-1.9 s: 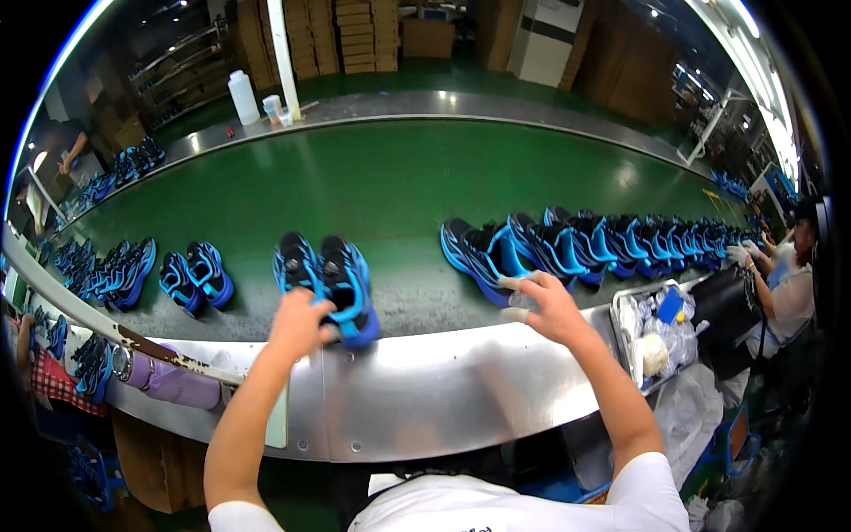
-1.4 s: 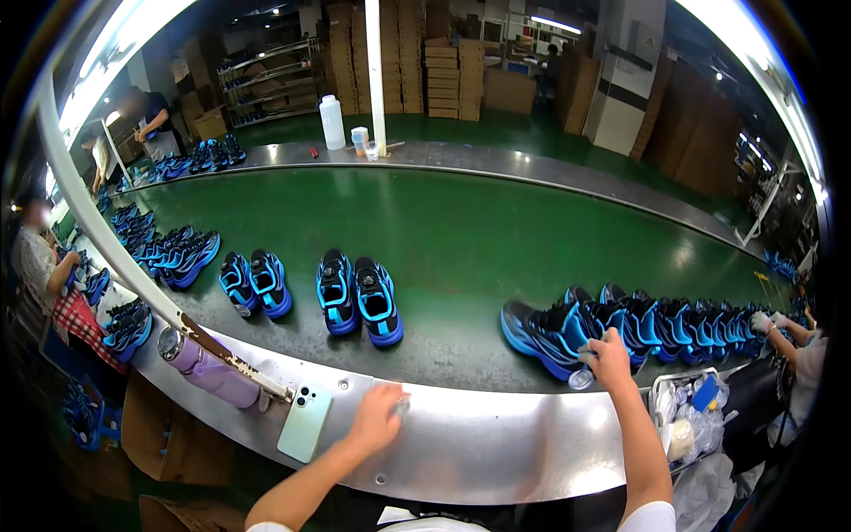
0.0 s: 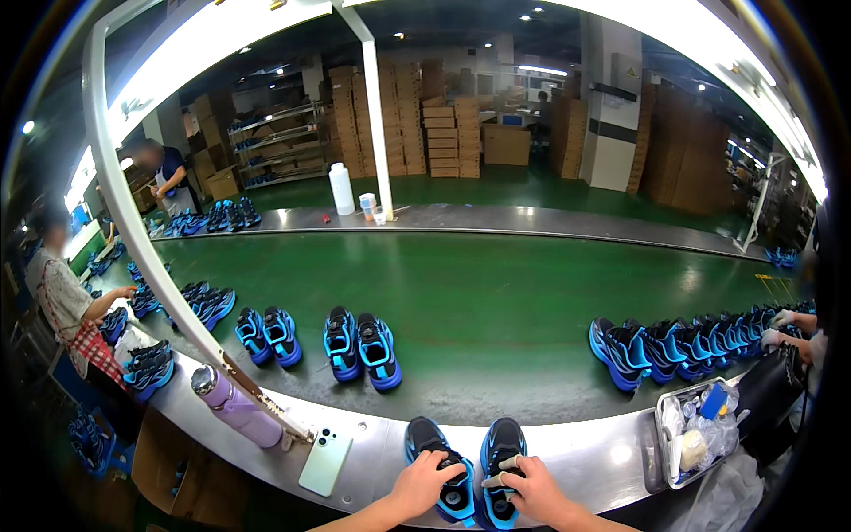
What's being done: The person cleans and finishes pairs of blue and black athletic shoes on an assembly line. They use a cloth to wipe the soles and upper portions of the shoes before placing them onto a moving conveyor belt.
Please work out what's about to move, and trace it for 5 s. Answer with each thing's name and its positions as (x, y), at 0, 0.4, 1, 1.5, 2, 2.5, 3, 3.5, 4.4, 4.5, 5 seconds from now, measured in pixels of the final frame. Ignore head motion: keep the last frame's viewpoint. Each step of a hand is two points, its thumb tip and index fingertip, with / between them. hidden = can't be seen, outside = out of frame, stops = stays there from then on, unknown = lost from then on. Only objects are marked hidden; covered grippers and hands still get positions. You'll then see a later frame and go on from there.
blue and black athletic shoe: (503, 469) (499, 471) (507, 472) (504, 473) (502, 480) (503, 476) (504, 478) (506, 487) (508, 471) stops
left hand: (441, 480)/(462, 471) (457, 482)/(464, 466) (456, 485)/(464, 464) (453, 491)/(459, 462) (455, 492)/(463, 468) (447, 486)/(463, 455) (464, 480)/(469, 469) (462, 485)/(469, 470) (489, 521)/(490, 509) (505, 524)/(515, 523) (514, 510)/(524, 504)
right hand: (511, 495)/(494, 482) (505, 491)/(493, 481) (516, 490)/(505, 469) (511, 491)/(499, 474) (515, 491)/(499, 476) (511, 502)/(494, 482) (512, 490)/(510, 480) (509, 501)/(507, 489) (532, 481)/(516, 467) (520, 494)/(506, 483) (511, 495)/(506, 477)

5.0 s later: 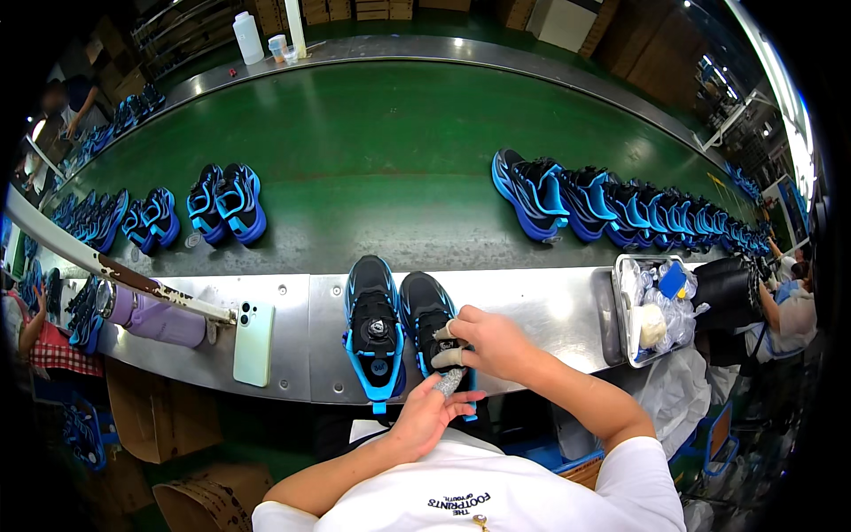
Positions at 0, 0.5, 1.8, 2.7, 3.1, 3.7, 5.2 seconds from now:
blue and black athletic shoe: (375, 327) (375, 327) (375, 327) (375, 327) (382, 334) (387, 335) (396, 334)
left hand: (453, 380)/(464, 370) (454, 380)/(463, 371) (457, 382)/(468, 375) (425, 390)/(438, 365) (390, 353)/(394, 326) (388, 351)/(398, 319) (406, 351)/(395, 317)
right hand: (448, 361)/(440, 337) (453, 364)/(438, 344) (454, 365)/(438, 347) (452, 335)/(444, 307) (359, 292)/(355, 263) (362, 299)/(351, 272) (374, 296)/(363, 270)

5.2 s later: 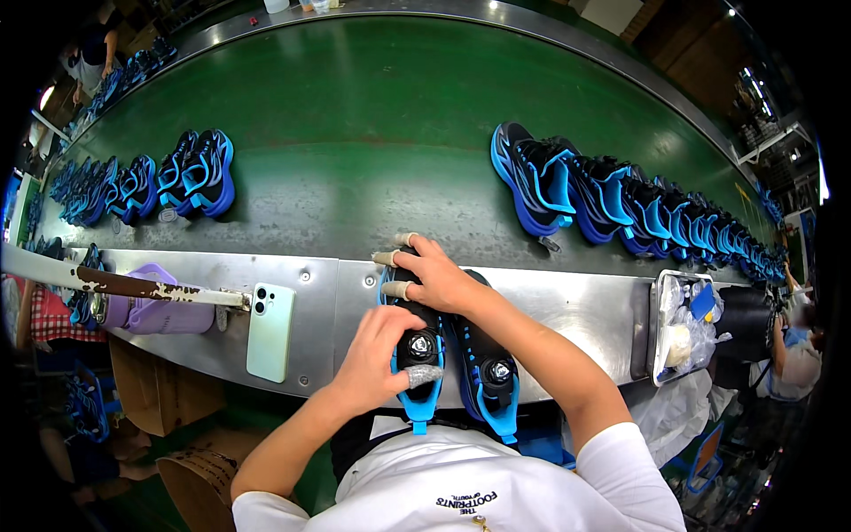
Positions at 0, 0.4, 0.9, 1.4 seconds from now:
blue and black athletic shoe: (416, 336) (420, 339) (429, 331) (426, 300)
blue and black athletic shoe: (488, 356) (488, 356) (488, 356) (491, 339)
left hand: (430, 364)/(420, 324) (429, 370)/(439, 339) (416, 372)/(436, 346) (445, 400)/(458, 379)
right hand: (392, 290)/(380, 258) (395, 290)/(381, 258) (441, 279)/(432, 253) (519, 346)/(510, 331)

